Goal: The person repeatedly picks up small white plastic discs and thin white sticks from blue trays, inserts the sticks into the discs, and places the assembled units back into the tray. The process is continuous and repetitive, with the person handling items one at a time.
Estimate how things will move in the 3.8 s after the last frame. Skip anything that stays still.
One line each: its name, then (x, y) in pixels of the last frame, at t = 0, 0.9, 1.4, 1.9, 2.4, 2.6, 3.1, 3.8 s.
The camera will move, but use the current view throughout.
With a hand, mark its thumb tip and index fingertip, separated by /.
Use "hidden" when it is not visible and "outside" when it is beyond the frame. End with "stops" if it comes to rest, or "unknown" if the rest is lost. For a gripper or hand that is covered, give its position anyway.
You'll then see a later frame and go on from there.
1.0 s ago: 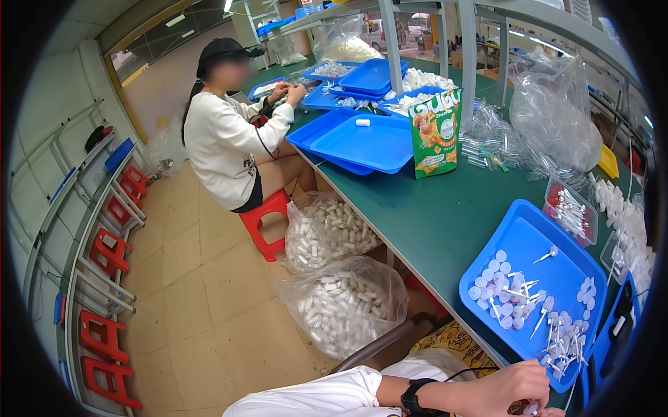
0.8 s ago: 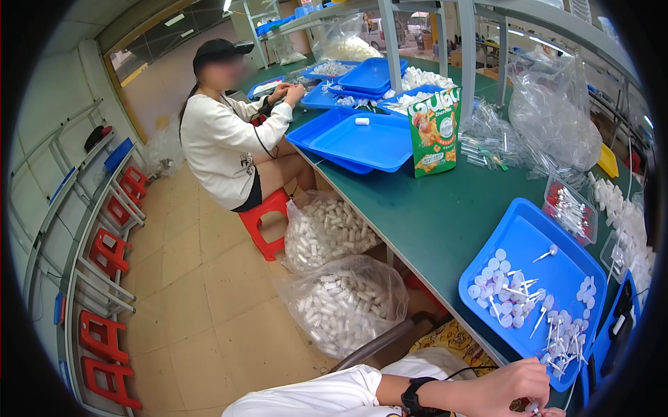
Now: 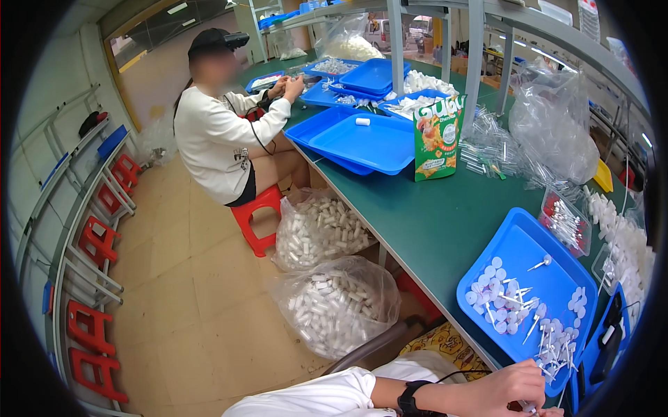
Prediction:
white plastic disc with stick: (528, 409) (531, 412) (531, 412) (529, 411) (527, 413) (527, 415) outside (570, 356)
left hand: (530, 415)/(533, 409) outside/(532, 414) outside/(533, 415) (531, 416)/(531, 413) outside/(530, 415) outside/(529, 414) outside/(524, 415) (513, 323)/(515, 318)

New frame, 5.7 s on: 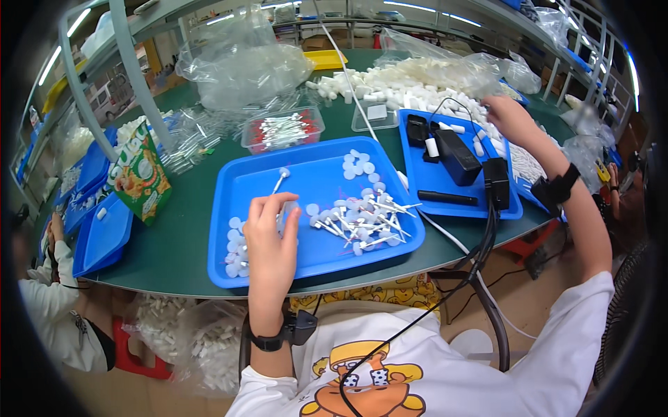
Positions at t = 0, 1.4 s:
left hand: (296, 210)/(293, 200) (264, 214)/(263, 201)
right hand: (489, 115)/(485, 107) (298, 115)/(296, 112)

